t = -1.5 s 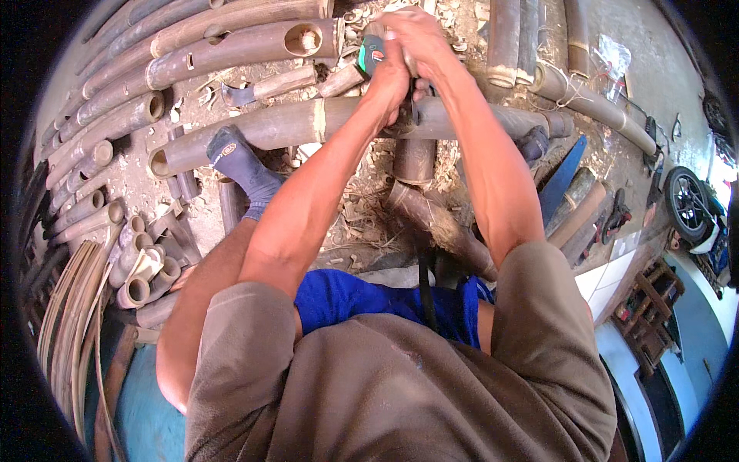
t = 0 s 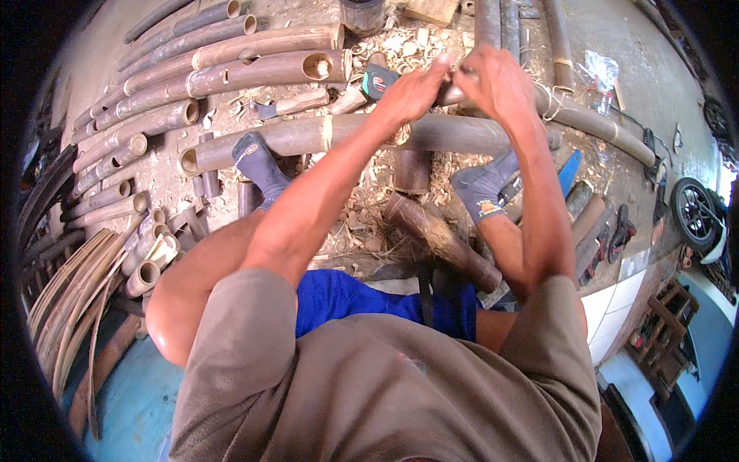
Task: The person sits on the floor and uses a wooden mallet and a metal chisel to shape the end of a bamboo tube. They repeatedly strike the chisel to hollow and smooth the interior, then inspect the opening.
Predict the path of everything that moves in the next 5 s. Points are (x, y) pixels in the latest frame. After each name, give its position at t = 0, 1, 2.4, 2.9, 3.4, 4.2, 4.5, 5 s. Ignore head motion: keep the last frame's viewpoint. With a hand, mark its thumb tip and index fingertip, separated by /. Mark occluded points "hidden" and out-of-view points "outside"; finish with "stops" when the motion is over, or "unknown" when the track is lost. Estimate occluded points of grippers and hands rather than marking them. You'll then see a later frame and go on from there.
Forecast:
frayed bamboo mallet: (442, 240) (442, 240) (442, 240) (423, 219) (500, 229) (480, 227) (485, 255) (511, 266)
wooden-handled chisel: (351, 99) (351, 99) (351, 99) (352, 96) (324, 63) outside outside (444, 167)
curved-blade knife: (453, 92) (420, 141) (374, 239) stops
left hand: (446, 58)/(436, 96) (410, 146)/(380, 111) (383, 162)/(376, 112) (366, 101)/(354, 89) (338, 61)/(320, 59) outside outside (464, 176)/(465, 148)
right hand: (447, 78)/(458, 65) (420, 157)/(425, 152) (387, 230)/(399, 214) (433, 246)/(449, 218) (524, 241)/(498, 207) (490, 242)/(466, 213) (516, 270)/(472, 238) (462, 309)/(470, 267)

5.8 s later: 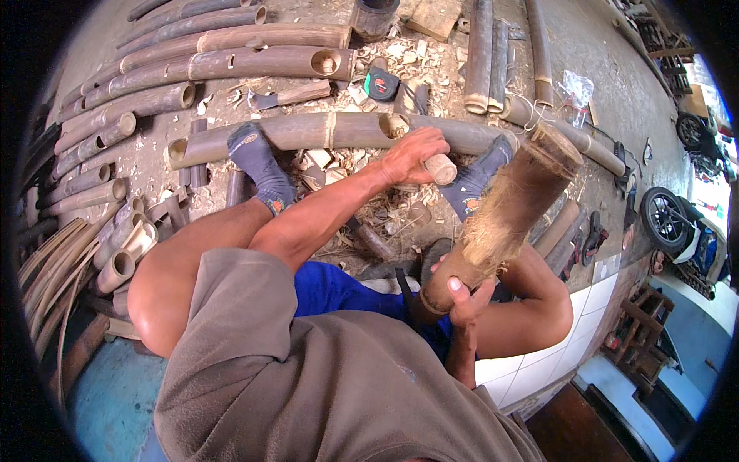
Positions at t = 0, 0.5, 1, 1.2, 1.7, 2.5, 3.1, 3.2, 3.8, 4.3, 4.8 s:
frayed bamboo mallet: (499, 225) (478, 200) (445, 173) (523, 161) (470, 98) (484, 209) (451, 183) (464, 187) (475, 215) (469, 207) (511, 200)
wooden-handled chisel: (430, 158) (421, 156) (415, 143) (418, 124) (415, 90) (427, 125) outside outside (426, 156) (422, 153) (415, 142)
left hand: (435, 179)/(443, 153) (431, 179)/(433, 154) (439, 159)/(436, 140) (435, 139)/(432, 120) (433, 111)/(435, 96) (441, 126)/(434, 103) outside outside (436, 168)/(435, 146) (423, 164)/(431, 140) (431, 151)/(423, 131)
right hand: (452, 278)/(461, 247) (429, 237)/(466, 217) (421, 217)/(457, 194) (444, 200)/(483, 176) (447, 136)/(480, 118) (456, 248)/(476, 225) (427, 226)/(446, 203) (434, 229)/(453, 207) (447, 251)/(459, 230) (434, 252)/(458, 222) (424, 223)/(463, 196)

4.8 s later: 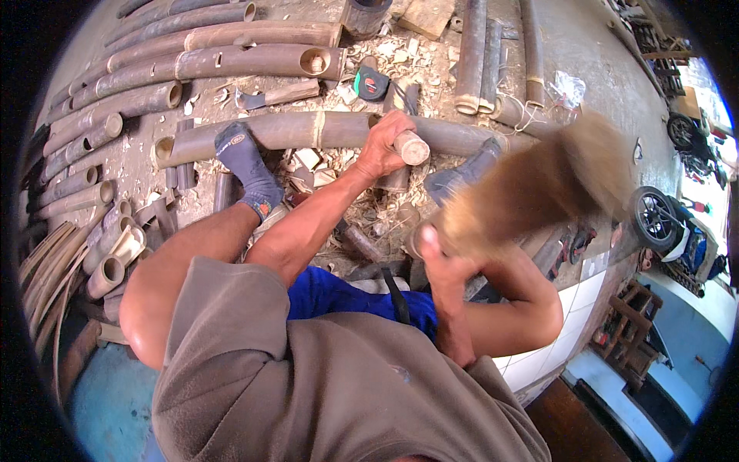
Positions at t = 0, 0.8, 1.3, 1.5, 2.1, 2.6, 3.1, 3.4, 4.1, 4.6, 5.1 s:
frayed bamboo mallet: (502, 206) (471, 123) (441, 114) (479, 159) (475, 199) (517, 195) (450, 149) (515, 171) (448, 163) (440, 102) (465, 95)
wooden-handled chisel: (405, 143) (401, 108) (396, 94) (411, 135) (419, 156) (420, 147) (407, 127) (427, 147) (413, 134) (395, 95) (360, 86)
left hand: (421, 152)/(413, 132) (417, 120)/(415, 98) (418, 105)/(412, 89) (427, 144)/(413, 121) (428, 167)/(426, 148) (434, 159)/(428, 139) (420, 137)/(421, 115) (437, 160)/(433, 139) (431, 145)/(426, 122) (423, 107)/(421, 93) (394, 90)/(387, 84)
right hand: (414, 227)/(453, 200) (429, 165)/(469, 147) (432, 163)/(465, 139) (448, 207)/(481, 177) (440, 244)/(472, 216) (442, 220)/(473, 203) (432, 185)/(467, 162) (472, 204)/(501, 182) (430, 203)/(465, 181) (443, 135)/(478, 117) (450, 136)/(477, 120)

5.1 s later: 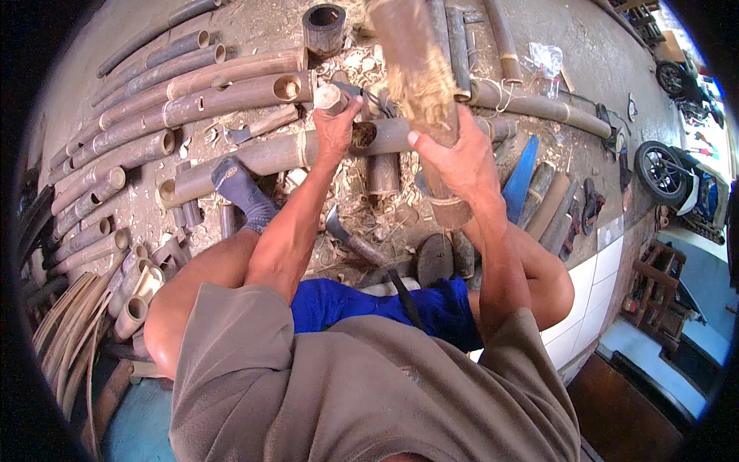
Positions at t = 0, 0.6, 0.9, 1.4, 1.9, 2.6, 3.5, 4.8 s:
frayed bamboo mallet: (423, 92) (401, 110) (438, 133) (456, 212) (444, 201) (443, 203) (438, 186) (453, 99)
wooden-handled chisel: (331, 106) (377, 138) (375, 118) (335, 133) (333, 153) (335, 147) (280, 3) (351, 102)
left hand: (364, 102)/(356, 99) (395, 137)/(389, 123) (394, 124)/(388, 111) (335, 155)/(342, 127) (323, 168)/(333, 131) (334, 159)/(338, 133) outside (373, 101)/(367, 98)
right hand: (415, 136)/(442, 114) (409, 159)/(442, 130) (418, 178)/(452, 153) (450, 236)/(446, 220) (439, 230)/(432, 218) (438, 225)/(431, 216) (429, 213)/(429, 202) (431, 149)/(457, 106)

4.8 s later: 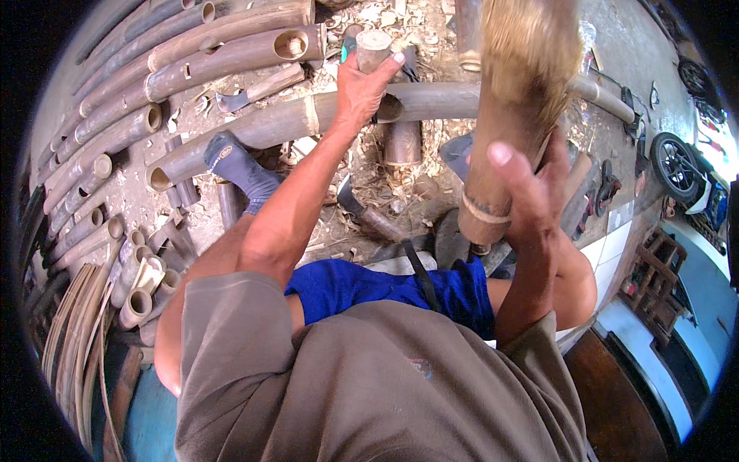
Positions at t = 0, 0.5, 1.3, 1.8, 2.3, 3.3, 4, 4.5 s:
frayed bamboo mallet: (520, 81) (485, 45) (382, 122) (368, 155) (434, 147) (501, 150) (502, 136) (507, 55)
wooden-handled chisel: (372, 58) (373, 61) hidden hidden (377, 55) hidden (382, 57) (389, 61)
left hand: (401, 59)/(391, 54) (400, 66)/(390, 57) (401, 116)/(395, 97) (407, 132)/(400, 126) (395, 74)/(388, 60) outside (413, 59)/(400, 55) (416, 71)/(401, 58)
right hand: (492, 142)/(516, 86) (446, 79)/(475, 10) (413, 196)/(448, 117) (390, 229)/(421, 162) (422, 213)/(456, 164) (465, 203)/(493, 170) (474, 205)/(507, 154) (470, 102)/(502, 26)

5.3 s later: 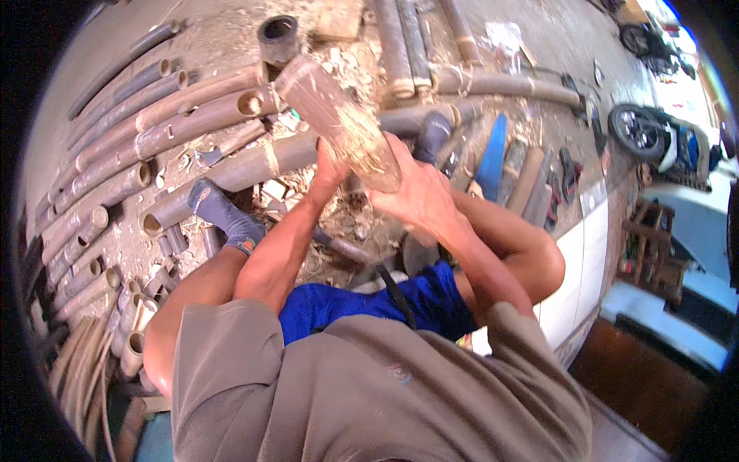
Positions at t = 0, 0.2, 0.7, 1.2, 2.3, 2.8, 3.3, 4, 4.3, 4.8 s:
frayed bamboo mallet: (350, 129) (363, 147) (393, 147) (421, 134) (348, 138) (391, 151) (401, 148) (372, 100) (371, 154) (470, 148)
wooden-handled chisel: (320, 103) (318, 103) (314, 101) (330, 106) hidden (323, 115) (316, 113) (332, 118) (347, 130) (372, 150)
left hand: (357, 141)/(355, 125) (363, 146)/(363, 131) (347, 103)/(338, 99) (353, 111)/(344, 113) (365, 143)/(359, 126) (345, 121)/(338, 116) (343, 114)/(333, 114) (353, 131)/(345, 114) (366, 159)/(362, 134) (392, 154)/(374, 147)
right hand: (371, 195)/(394, 133) (375, 209)/(405, 144) (391, 205)/(417, 153) (410, 188)/(433, 142) (377, 190)/(399, 127) (388, 207)/(412, 157) (397, 200)/(415, 155) (362, 165)/(391, 101) (367, 214)/(393, 151) (421, 210)/(446, 178)

